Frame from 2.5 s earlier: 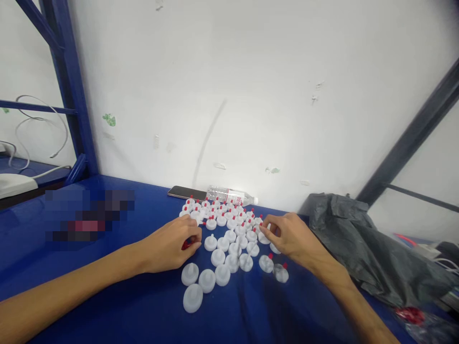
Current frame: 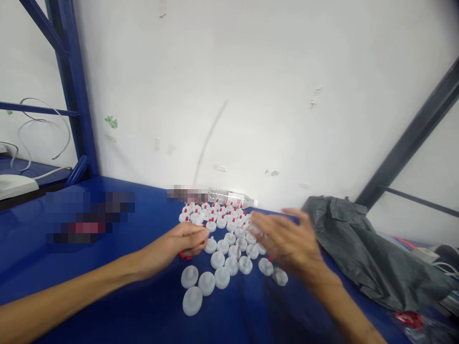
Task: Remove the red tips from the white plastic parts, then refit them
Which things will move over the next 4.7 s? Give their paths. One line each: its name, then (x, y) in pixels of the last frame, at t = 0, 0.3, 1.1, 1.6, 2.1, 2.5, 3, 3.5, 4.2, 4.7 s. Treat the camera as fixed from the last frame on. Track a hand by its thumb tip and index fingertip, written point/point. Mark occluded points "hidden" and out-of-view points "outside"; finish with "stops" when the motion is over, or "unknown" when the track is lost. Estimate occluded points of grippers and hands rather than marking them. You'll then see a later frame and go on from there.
white plastic cap: (255, 230) (290, 210) (274, 250) stops
white plastic cap: (280, 277) (280, 277) (280, 277) (280, 271) (291, 276) (257, 254) (227, 265) (230, 265) (267, 222) hidden
small red tip: (284, 268) (284, 268) (285, 266) (285, 264) (297, 270) (255, 246) (214, 261) hidden hidden hidden
left hand: (211, 230)/(190, 247) (204, 234)/(197, 239) (203, 248)/(203, 250) (202, 241)/(199, 250) (203, 240)/(199, 250) (203, 236)/(210, 238) (214, 265)/(213, 264) (223, 255)/(212, 277) (203, 244)/(204, 244) (199, 251)/(198, 250)
right hand: (259, 231)/(248, 222) (287, 209)/(282, 207) (283, 268)/(278, 258) (286, 285)/(279, 268) (296, 291)/(292, 277) (256, 270)/(249, 252) (222, 281)/(216, 255) (224, 272)/(220, 253) (266, 222)/(263, 220) (254, 245)/(256, 246)

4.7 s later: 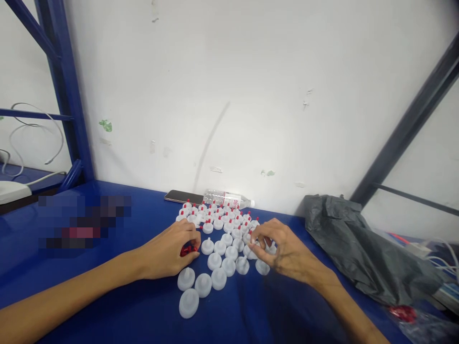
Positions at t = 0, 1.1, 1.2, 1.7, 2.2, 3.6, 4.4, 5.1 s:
white plastic cap: (263, 267) (262, 261) (261, 262) (252, 232) (223, 256) (265, 231) hidden hidden
white plastic cap: hidden hidden hidden hidden hidden hidden (264, 229) (232, 247)
small red tip: hidden (267, 255) (266, 254) (252, 223) (213, 252) hidden hidden hidden
left hand: (196, 253)/(195, 252) (196, 253)/(197, 251) (196, 253)/(197, 252) (200, 241)/(199, 249) (208, 256)/(211, 248) (200, 250)/(204, 252) (198, 255)/(202, 255) (205, 248)/(211, 242)
right hand: (251, 245)/(252, 246) (261, 269)/(259, 261) (262, 275)/(258, 262) (253, 236)/(248, 227) (224, 266)/(220, 237) (260, 229)/(264, 230) (268, 222)/(268, 224) (231, 250)/(228, 232)

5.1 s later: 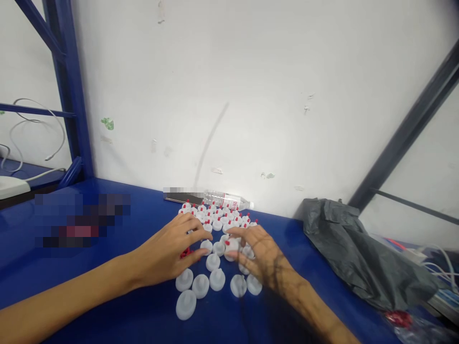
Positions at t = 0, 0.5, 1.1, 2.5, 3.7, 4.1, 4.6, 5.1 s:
white plastic cap: (232, 248) (218, 268) (215, 258) (264, 232) hidden hidden hidden hidden
white plastic cap: hidden hidden hidden hidden (242, 232) (221, 259) (261, 224) (264, 231)
small red tip: hidden hidden hidden hidden (237, 229) (209, 261) hidden hidden
left hand: (204, 249)/(211, 243) (204, 269)/(199, 278) (206, 256)/(199, 269) (189, 239)/(196, 241) (200, 236)/(207, 234) (212, 266)/(211, 261) (195, 222)/(182, 239) (190, 233)/(195, 236)
right hand: (231, 251)/(228, 233) (209, 283)/(212, 243) (209, 274)/(212, 247) (268, 224)/(267, 228) (242, 239)/(238, 225) (218, 270)/(218, 249) (257, 226)/(253, 218) (265, 227)/(266, 228)

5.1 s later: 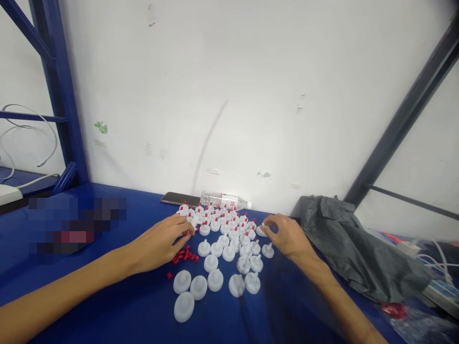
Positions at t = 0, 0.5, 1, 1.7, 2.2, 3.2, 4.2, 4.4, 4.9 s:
white plastic cap: hidden (252, 232) (253, 228) (218, 259) (215, 251) (253, 232) hidden hidden hidden
white plastic cap: hidden hidden hidden hidden hidden hidden (246, 228) (230, 239) (212, 259)
small red tip: hidden hidden hidden hidden hidden hidden hidden (228, 239) (205, 251)
left hand: (188, 235)/(193, 238) (188, 239)/(190, 244) (191, 234)/(193, 241) (211, 259)/(206, 261) (211, 239)/(193, 258) (186, 236)/(188, 241) (191, 234)/(190, 242) (197, 239)/(201, 240) (201, 256)/(202, 261)
right hand: (263, 226)/(263, 227) (256, 228)/(256, 231) (252, 230)/(252, 224) (220, 275)/(215, 250) (226, 259)/(212, 250) (253, 228)/(252, 228) (248, 231)/(241, 223) (231, 246)/(222, 227) (210, 270)/(204, 239)

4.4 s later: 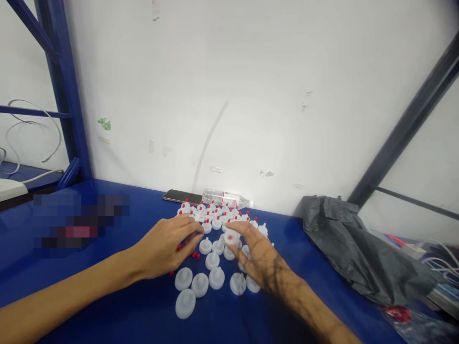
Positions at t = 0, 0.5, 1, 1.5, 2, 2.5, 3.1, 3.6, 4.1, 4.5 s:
white plastic cap: (232, 238) (213, 257) (224, 249) (251, 227) hidden hidden hidden hidden hidden hidden
white plastic cap: hidden hidden hidden hidden hidden hidden (241, 229) (218, 256) (219, 256) (259, 220)
small red tip: (230, 238) (207, 249) hidden hidden hidden hidden hidden hidden hidden hidden
left hand: (199, 236)/(202, 238) (202, 253)/(203, 259) (206, 238)/(190, 260) (182, 230)/(183, 236) (174, 231)/(178, 236) (178, 233)/(177, 239) (192, 228)/(187, 235) (208, 263)/(207, 261) unknown
right hand: (232, 245)/(224, 225) (211, 268)/(206, 236) (226, 250)/(216, 232) (248, 226)/(247, 225) (246, 233)/(246, 236) (245, 230)/(242, 228) (239, 233)/(233, 226) (216, 267)/(204, 245) (223, 260)/(209, 237) (256, 219)/(254, 215)

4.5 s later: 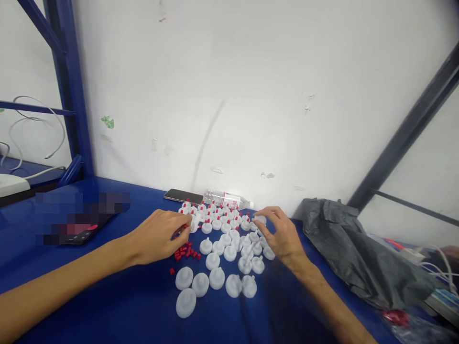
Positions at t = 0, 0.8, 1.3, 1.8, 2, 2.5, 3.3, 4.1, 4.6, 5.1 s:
white plastic cap: hidden hidden hidden (238, 233) (224, 254) (210, 245) hidden hidden hidden hidden
small red tip: hidden hidden hidden (233, 230) (214, 250) hidden hidden hidden hidden hidden
left hand: (187, 228)/(179, 237) (182, 231)/(191, 235) (181, 237)/(185, 241) (182, 229)/(191, 234) (205, 257)/(207, 251) (205, 235)/(195, 254) (175, 225)/(175, 229) (174, 238)/(169, 241) (182, 223)/(172, 234) (190, 223)/(183, 232)
right hand: (257, 220)/(255, 216) (248, 226)/(242, 224) (241, 238)/(230, 231) (236, 241)/(229, 225) (220, 260)/(213, 235) (205, 250)/(194, 234) (238, 226)/(230, 226) (241, 223)/(235, 224) (250, 220)/(248, 227) (240, 224)/(231, 214)

